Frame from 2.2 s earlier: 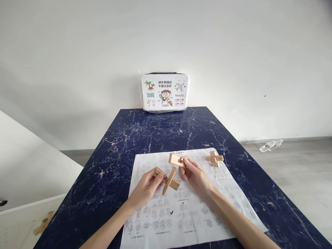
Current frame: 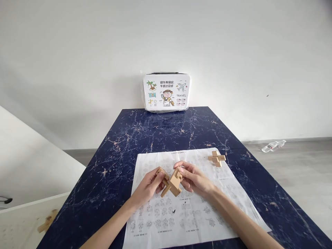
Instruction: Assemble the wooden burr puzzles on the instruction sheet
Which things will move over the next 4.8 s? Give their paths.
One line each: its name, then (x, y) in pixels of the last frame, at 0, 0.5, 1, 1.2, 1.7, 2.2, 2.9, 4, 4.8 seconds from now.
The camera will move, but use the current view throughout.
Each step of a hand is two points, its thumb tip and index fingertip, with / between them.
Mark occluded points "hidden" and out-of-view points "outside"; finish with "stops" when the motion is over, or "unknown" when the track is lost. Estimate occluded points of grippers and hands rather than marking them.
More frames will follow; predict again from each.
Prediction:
flat-slat wooden cross puzzle: (168, 183) (169, 183) (169, 184) (168, 184) (169, 184) (168, 179) (170, 177) (199, 151) (199, 151)
left hand: (165, 172)/(166, 184) (166, 171)/(166, 179) (168, 185)/(171, 167) (174, 205)/(170, 165) (169, 196)/(173, 168) (171, 187)/(169, 167) (171, 184)/(169, 162) (166, 171)/(166, 168) (167, 171)/(168, 172)
right hand: (178, 168)/(174, 169) (174, 173)/(171, 175) (173, 175)/(170, 176) (173, 175)/(170, 176) (173, 174)/(171, 178) (175, 171)/(171, 177) (176, 170)/(172, 174) (189, 155)/(189, 158) (189, 153)/(185, 161)

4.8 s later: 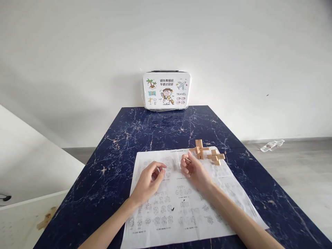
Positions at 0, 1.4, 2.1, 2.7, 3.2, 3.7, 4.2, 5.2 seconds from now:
chunky wooden burr puzzle block marked G: (216, 157) (217, 157) (169, 171) (167, 170) (166, 173) (167, 181) (166, 175) (165, 174)
left hand: (166, 169)/(167, 170) (166, 170)/(167, 171) (162, 180)/(170, 163) (169, 178)/(169, 162) (169, 182)/(170, 166) (168, 191)/(175, 174) (169, 184)/(170, 167) (175, 187)/(167, 171)
right hand: (188, 151)/(184, 160) (214, 154)/(213, 160) (168, 178)/(183, 188) (168, 178)/(179, 185) (168, 182)/(178, 191) (170, 190)/(178, 200) (170, 179)/(176, 191) (172, 176)/(170, 173)

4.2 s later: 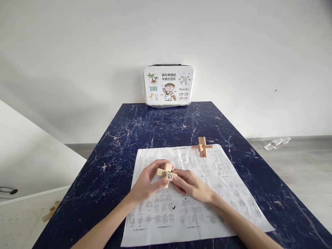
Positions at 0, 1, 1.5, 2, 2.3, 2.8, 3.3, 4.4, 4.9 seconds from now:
left hand: (170, 183)/(172, 165) (177, 185)/(169, 169) (175, 185)/(168, 170) (172, 184)/(168, 162) (171, 181)/(171, 157) (165, 170)/(170, 160) (165, 169)/(171, 159) (169, 173)/(171, 158) (168, 177)/(170, 161)
right hand: (171, 177)/(177, 190) (174, 174)/(171, 171) (173, 174)/(170, 171) (171, 175)/(170, 172) (174, 173)/(171, 168) (175, 174)/(171, 168) (175, 174)/(172, 169) (175, 175)/(173, 170) (175, 177)/(171, 172)

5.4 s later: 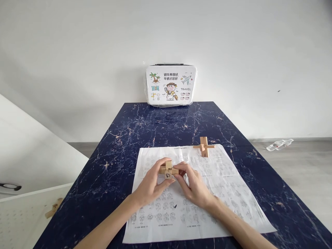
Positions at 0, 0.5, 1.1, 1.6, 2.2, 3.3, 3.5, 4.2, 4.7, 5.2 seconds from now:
left hand: (174, 180)/(171, 160) (175, 181)/(171, 163) (175, 181)/(171, 165) (177, 185)/(173, 162) (176, 186)/(174, 166) (165, 171)/(173, 165) (167, 172)/(175, 170) (174, 186)/(176, 170) (172, 185)/(174, 156) (172, 176)/(173, 161)
right hand: (176, 176)/(173, 170) (176, 176)/(173, 173) (175, 177)/(172, 175) (177, 174)/(174, 170) (176, 176)/(174, 173) (174, 179)/(173, 175) (174, 181)/(173, 178) (175, 180)/(178, 184) (174, 175)/(173, 177) (175, 176)/(175, 179)

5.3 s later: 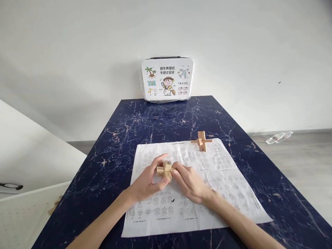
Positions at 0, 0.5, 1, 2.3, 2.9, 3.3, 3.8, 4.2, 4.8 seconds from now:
chunky wooden burr puzzle block marked G: (166, 170) (166, 174) (170, 174) (172, 162) (165, 162) (167, 162) (172, 159) stops
notched wooden bar: hidden hidden hidden (164, 163) (158, 167) (159, 168) (154, 155) (135, 145) (136, 151)
left hand: (169, 178)/(169, 156) (171, 188)/(168, 159) (165, 167)/(172, 166) (155, 158)/(147, 151) (167, 168)/(160, 178) (167, 168)/(160, 181) (154, 156)/(152, 169) (137, 146)/(135, 152) (142, 150)/(134, 159)
right hand: (172, 171)/(173, 177) (171, 166)/(179, 181) (174, 161)/(173, 180) (179, 158)/(178, 172) (170, 168)/(173, 177) (170, 170)/(178, 176) (173, 164)/(182, 172) stops

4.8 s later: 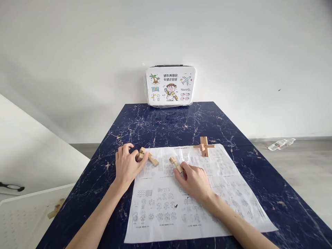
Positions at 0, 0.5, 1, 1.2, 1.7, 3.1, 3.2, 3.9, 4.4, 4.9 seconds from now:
flat-slat wooden cross puzzle: (204, 147) (204, 147) (204, 147) (204, 147) (204, 147) (175, 179) (174, 183) (168, 170) stops
chunky wooden burr puzzle block marked G: (176, 164) (174, 162) (164, 160) (165, 161) hidden (148, 153) stops
notched wooden bar: (153, 160) (150, 160) (156, 161) (155, 160) (154, 157) (142, 154) stops
left hand: (146, 153)/(138, 162) (149, 156)/(145, 152) (163, 169)/(159, 150) (168, 171)/(168, 155) (157, 161)/(157, 155) (173, 203)/(176, 160) (173, 209)/(177, 163) (174, 188)/(169, 154) (173, 186)/(170, 157) (173, 186)/(170, 157)
right hand: (176, 170)/(184, 177) (178, 168)/(180, 168) (173, 180)/(166, 169) (175, 175)/(169, 167) (176, 172)/(171, 169) (180, 183)/(198, 193) (180, 186)/(198, 195) (178, 168)/(175, 168) stops

